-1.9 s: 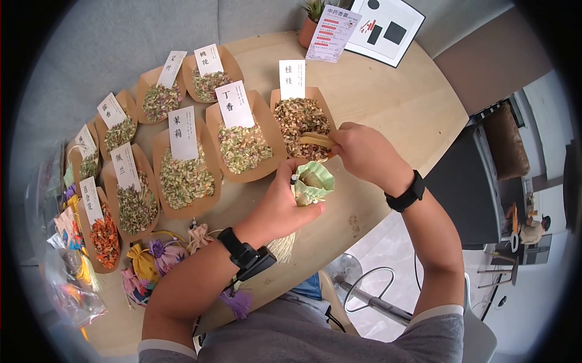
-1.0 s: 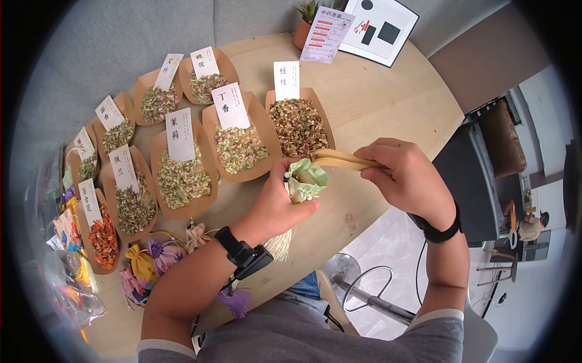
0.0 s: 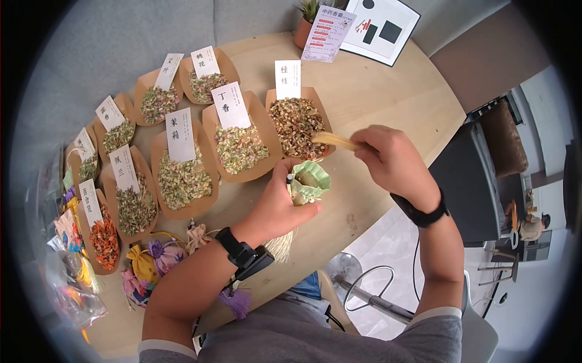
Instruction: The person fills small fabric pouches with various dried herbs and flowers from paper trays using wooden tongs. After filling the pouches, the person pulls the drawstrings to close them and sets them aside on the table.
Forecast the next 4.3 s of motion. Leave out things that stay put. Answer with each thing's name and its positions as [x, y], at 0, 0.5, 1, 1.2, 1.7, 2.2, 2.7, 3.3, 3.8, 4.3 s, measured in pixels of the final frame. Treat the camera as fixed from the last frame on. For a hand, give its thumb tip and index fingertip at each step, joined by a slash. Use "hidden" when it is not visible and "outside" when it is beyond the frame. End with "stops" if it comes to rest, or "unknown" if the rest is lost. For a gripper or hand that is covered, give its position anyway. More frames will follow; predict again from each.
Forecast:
light green drawstring pouch: [308, 183] [321, 209] [325, 233] [323, 212] [319, 201] [316, 193] [308, 183] [311, 187] [311, 188] [306, 183]
wooden tongs: [344, 142] [330, 142] [338, 140] [356, 158] [338, 153] [326, 145] [344, 145] [327, 152] [320, 141] [349, 162]
left hand: [318, 205]/[302, 163] [324, 234]/[325, 191] [317, 255]/[332, 219] [326, 238]/[326, 198] [324, 226]/[317, 182] [322, 218]/[312, 177] [319, 205]/[305, 166] [320, 209]/[306, 169] [321, 209]/[306, 170] [319, 204]/[303, 162]
right hand: [362, 152]/[356, 146] [347, 152]/[344, 149] [354, 150]/[347, 142] [373, 169]/[367, 157] [355, 160]/[348, 151] [347, 155]/[343, 151] [365, 158]/[357, 147] [349, 163]/[340, 152] [339, 152]/[336, 147] [370, 170]/[358, 155]

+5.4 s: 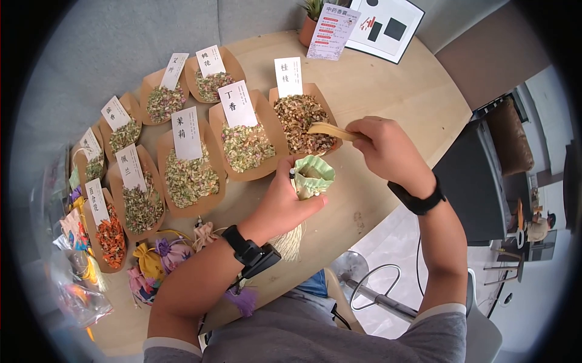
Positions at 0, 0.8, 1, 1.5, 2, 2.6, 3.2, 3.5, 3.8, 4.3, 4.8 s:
wooden tongs: [340, 133] [330, 129] [331, 128] [353, 160] [339, 126] [339, 131] [344, 124] [334, 124] [346, 126] [351, 128] [328, 118]
right hand: [360, 143]/[351, 133] [351, 136]/[341, 130] [353, 135]/[343, 129] [377, 164]/[366, 151] [359, 137]/[354, 136] [361, 141]/[353, 137] [365, 132]/[359, 130] [356, 130]/[350, 129] [366, 134]/[357, 129] [371, 139]/[358, 129] [348, 121]/[337, 116]

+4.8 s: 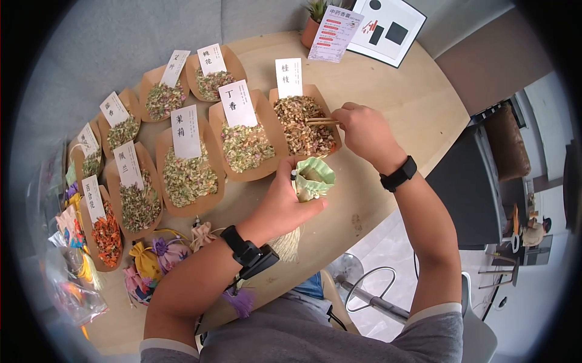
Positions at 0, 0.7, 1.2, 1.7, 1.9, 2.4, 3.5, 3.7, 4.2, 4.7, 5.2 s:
light green drawstring pouch: [313, 181] [311, 179] [312, 180] [311, 179] [310, 180] [312, 179] [312, 179] [312, 179] [311, 179] [307, 176] [320, 197]
wooden tongs: [328, 121] [354, 145] [324, 126] [350, 138] [349, 162] [325, 124] [339, 129] [327, 137] [336, 134] [371, 160] [390, 187]
left hand: [326, 201]/[306, 161] [325, 200]/[305, 160] [325, 201]/[306, 161] [324, 201]/[305, 160] [324, 201]/[305, 160] [325, 201]/[305, 160] [325, 200]/[304, 160] [326, 200]/[305, 160] [325, 200]/[305, 160] [328, 202]/[307, 158] [322, 242]/[320, 179]
right hand: [349, 124]/[337, 118] [375, 159]/[363, 147] [341, 135]/[338, 131] [371, 147]/[363, 137] [373, 168]/[362, 155] [343, 131]/[340, 129] [356, 138]/[353, 138] [349, 144]/[343, 142] [357, 146]/[350, 139] [353, 193]/[358, 161] [349, 232]/[353, 188]

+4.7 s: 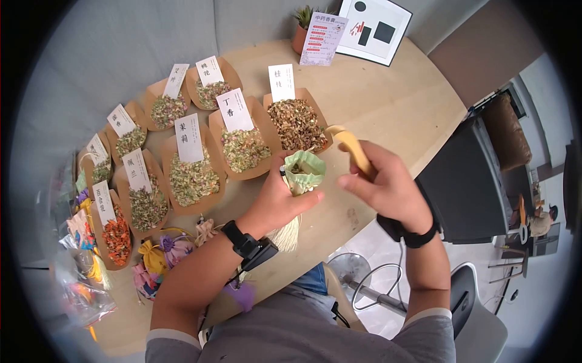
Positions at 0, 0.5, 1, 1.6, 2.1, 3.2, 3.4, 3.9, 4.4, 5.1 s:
light green drawstring pouch: [303, 173] [309, 185] [214, 247] [200, 268] [246, 299] [260, 216] stops
wooden tongs: [355, 151] [362, 168] [232, 278] [237, 270] [289, 286] [295, 207] [288, 228] outside [124, 302] [130, 208]
peach and blue patterned drawstring pouch: [80, 230] [80, 230] [80, 230] [80, 230] [80, 230] [84, 228] [85, 230] [93, 307] [162, 312] [149, 236]
left hand: [320, 195]/[299, 156] [304, 222]/[302, 168] [179, 283]/[175, 265] [108, 289]/[128, 299] [113, 313]/[136, 329] [74, 238]/[65, 223] [71, 234]/[68, 226] [81, 340]/[77, 340] [143, 346]/[145, 344] [135, 277]/[115, 254]
right hand: [339, 183]/[343, 153] [328, 212]/[328, 171] [217, 317]/[211, 286] [213, 289]/[222, 286] [290, 315]/[286, 311] [279, 225]/[278, 204] [274, 247]/[274, 226] outside/[97, 340] [157, 331]/[131, 317] [141, 241]/[144, 228]

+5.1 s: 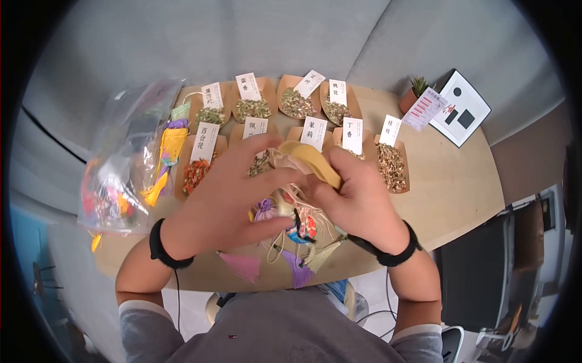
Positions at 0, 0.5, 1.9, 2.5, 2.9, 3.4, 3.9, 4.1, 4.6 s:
wooden tongs: [314, 162] [345, 84] [352, 97] [349, 116] [357, 105] [349, 99] [350, 111] [346, 115] [356, 96]
peach and blue patterned drawstring pouch: [293, 189] [311, 100] [334, 98] [335, 92] [335, 92] [333, 92] stops
left hand: [281, 212]/[291, 185] [297, 143]/[287, 107] [326, 118]/[324, 95] [326, 112]/[319, 94] [324, 108]/[320, 93] [322, 109]/[320, 92] [319, 108]/[315, 92] [319, 108]/[316, 91] [322, 112]/[320, 92]
right hand: [309, 188]/[315, 180] [342, 100]/[343, 105] [364, 98]/[364, 97] [359, 117]/[359, 116] [366, 107]/[365, 106] [357, 102]/[358, 102] [362, 112]/[362, 113] [356, 115]/[355, 115] [366, 100]/[365, 97]

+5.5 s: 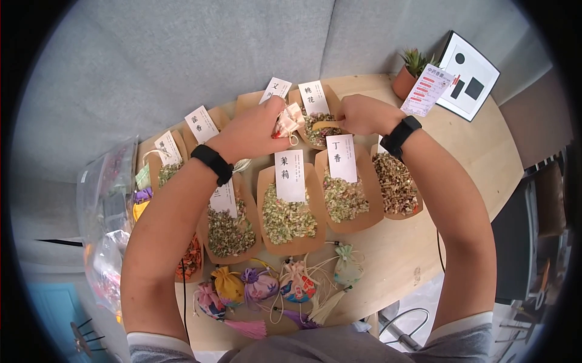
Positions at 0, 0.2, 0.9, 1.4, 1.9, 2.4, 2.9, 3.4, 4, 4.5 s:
wooden tongs: [331, 124] [328, 131] [326, 102] [339, 118] [327, 129] [322, 104] [335, 114] [329, 130] [332, 109] [323, 124]
left hand: [288, 140]/[280, 110] [290, 141]/[282, 111] [292, 143]/[287, 114] [288, 142]/[281, 114] [290, 144]/[284, 116] stops
right hand: [348, 125]/[346, 125] [343, 126]/[340, 126] [344, 103]/[340, 101] [353, 117]/[354, 115] [344, 126]/[342, 124] [341, 103]/[338, 99] [352, 117]/[351, 114] [345, 127]/[345, 127] [351, 111]/[346, 110] [341, 120]/[339, 117]

